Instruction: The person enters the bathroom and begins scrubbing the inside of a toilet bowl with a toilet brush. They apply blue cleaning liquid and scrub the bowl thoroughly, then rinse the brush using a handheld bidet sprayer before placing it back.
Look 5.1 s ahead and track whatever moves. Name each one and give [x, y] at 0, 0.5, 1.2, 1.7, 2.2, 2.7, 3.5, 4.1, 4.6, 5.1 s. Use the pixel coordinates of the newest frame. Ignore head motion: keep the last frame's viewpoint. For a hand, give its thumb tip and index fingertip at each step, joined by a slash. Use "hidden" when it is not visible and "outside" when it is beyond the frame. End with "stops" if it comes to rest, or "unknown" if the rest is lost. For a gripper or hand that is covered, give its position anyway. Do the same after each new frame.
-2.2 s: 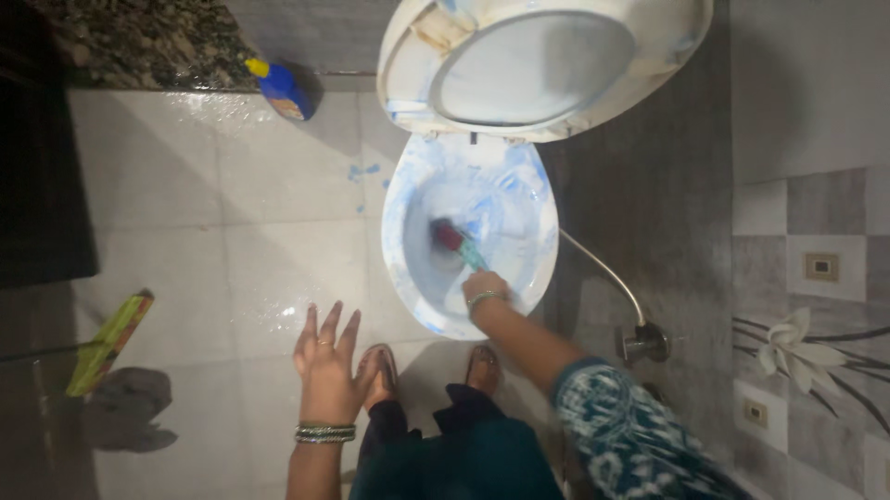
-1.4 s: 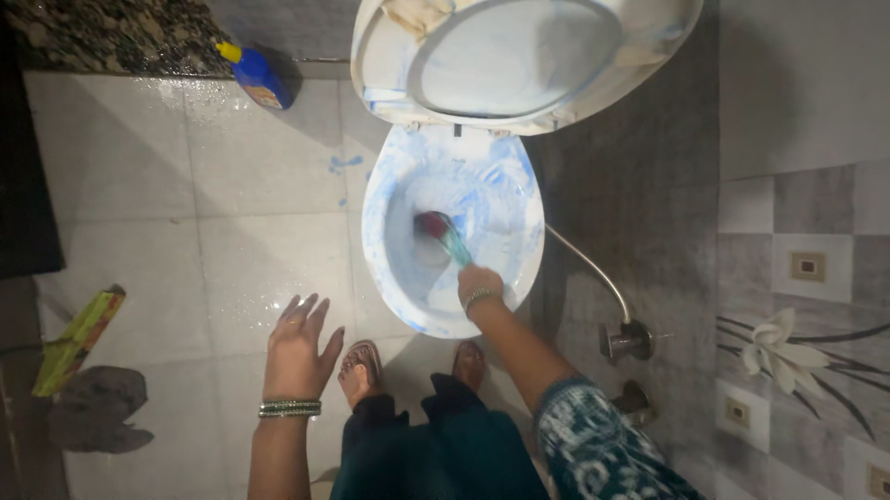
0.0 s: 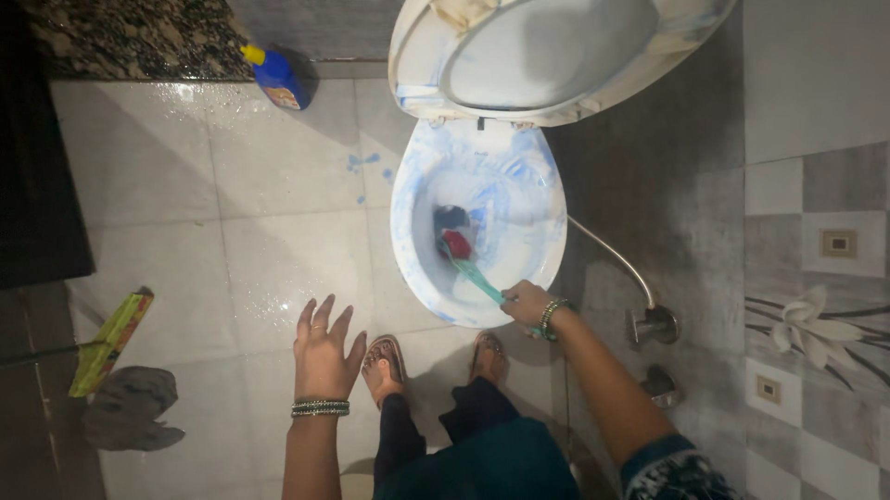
teal toilet brush with red bristles: [481, 282] [466, 288] [482, 273] [478, 262] [473, 258] [467, 283] [468, 329] [466, 289] [486, 359] [506, 362]
left hand: [362, 337]/[350, 310] [365, 345]/[352, 317] [369, 349]/[355, 319] [360, 357]/[342, 326] [364, 355]/[342, 323] [368, 363]/[347, 329] [368, 413]/[341, 371] [366, 431]/[346, 389] [413, 433]/[398, 388] [594, 328]/[573, 331]
right hand: [501, 305]/[501, 303] [476, 308]/[481, 306] [496, 306]/[494, 304] [477, 296]/[476, 291] [475, 287]/[473, 283] [484, 298]/[486, 298] [487, 332]/[485, 339] [497, 325]/[486, 318] [508, 407]/[514, 387] [535, 430]/[541, 404]

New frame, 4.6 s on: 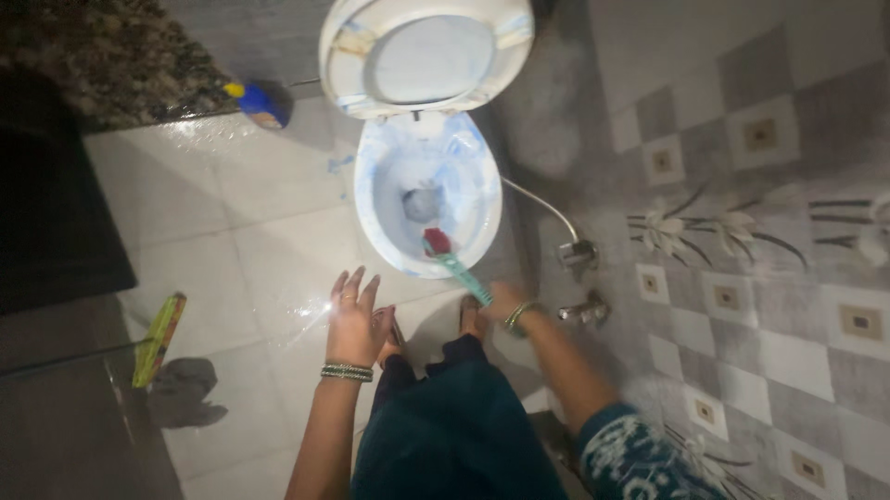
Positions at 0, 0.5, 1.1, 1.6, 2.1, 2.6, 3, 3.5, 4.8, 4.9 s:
teal toilet brush with red bristles: [463, 276] [478, 276] [491, 276] [478, 271] [463, 256] [454, 258] [466, 275] [446, 226] [468, 263] [464, 259]
left hand: [393, 309]/[379, 277] [561, 251]/[546, 259] [559, 254]/[550, 267] [561, 257]/[549, 265] [592, 258]/[574, 261] [437, 269]/[433, 272] [381, 293]/[382, 293] [359, 297]/[362, 295] [340, 319]/[345, 316] [335, 319]/[340, 317]
right hand: [482, 312]/[488, 298] [503, 326]/[510, 308] [517, 318]/[522, 306] [504, 312]/[509, 304] [482, 293]/[487, 292] [473, 285]/[473, 289] [490, 310]/[488, 311] [461, 246]/[461, 252] [486, 288]/[482, 294] [483, 284]/[478, 289]

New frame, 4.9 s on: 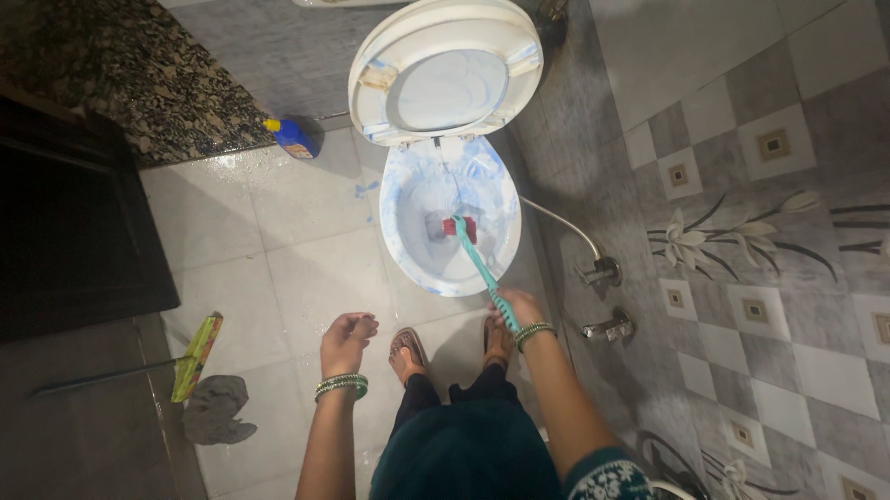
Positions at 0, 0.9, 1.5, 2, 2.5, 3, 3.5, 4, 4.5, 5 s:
teal toilet brush with red bristles: [483, 268] [481, 275] [473, 279] [464, 280] [459, 264] [461, 268] [485, 280] [494, 299] [502, 286] [550, 262]
left hand: [367, 320]/[371, 318] [339, 330]/[337, 328] [337, 335]/[334, 333] [345, 332]/[343, 330] [346, 341]/[341, 340] [378, 338]/[373, 336] [558, 285]/[553, 288] [592, 284]/[581, 278] [604, 282]/[588, 266] [533, 271]/[511, 261]
right hand: [500, 292]/[495, 297] [498, 291]/[489, 294] [491, 289]/[481, 290] [480, 293]/[475, 300] [471, 281]/[471, 290] [471, 283]/[474, 291] [512, 322]/[518, 317] [532, 336]/[539, 324] [536, 335]/[541, 325] [573, 327]/[578, 319]

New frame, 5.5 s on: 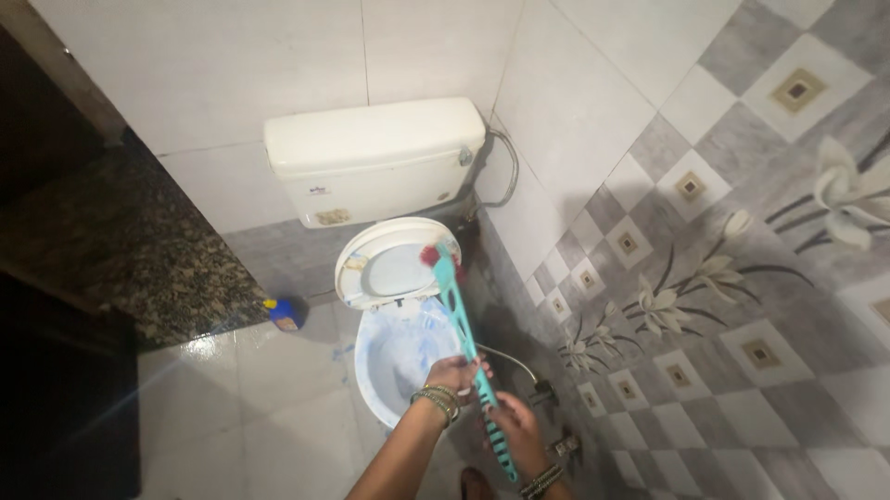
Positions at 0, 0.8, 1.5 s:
teal toilet brush with red bristles: [467, 347] [518, 121] [523, 45]
left hand: [479, 363]/[482, 362] [516, 193]/[500, 181] [415, 378]/[404, 372]
right hand: [491, 411]/[486, 400] [499, 148]/[525, 154] [497, 88]/[522, 92]

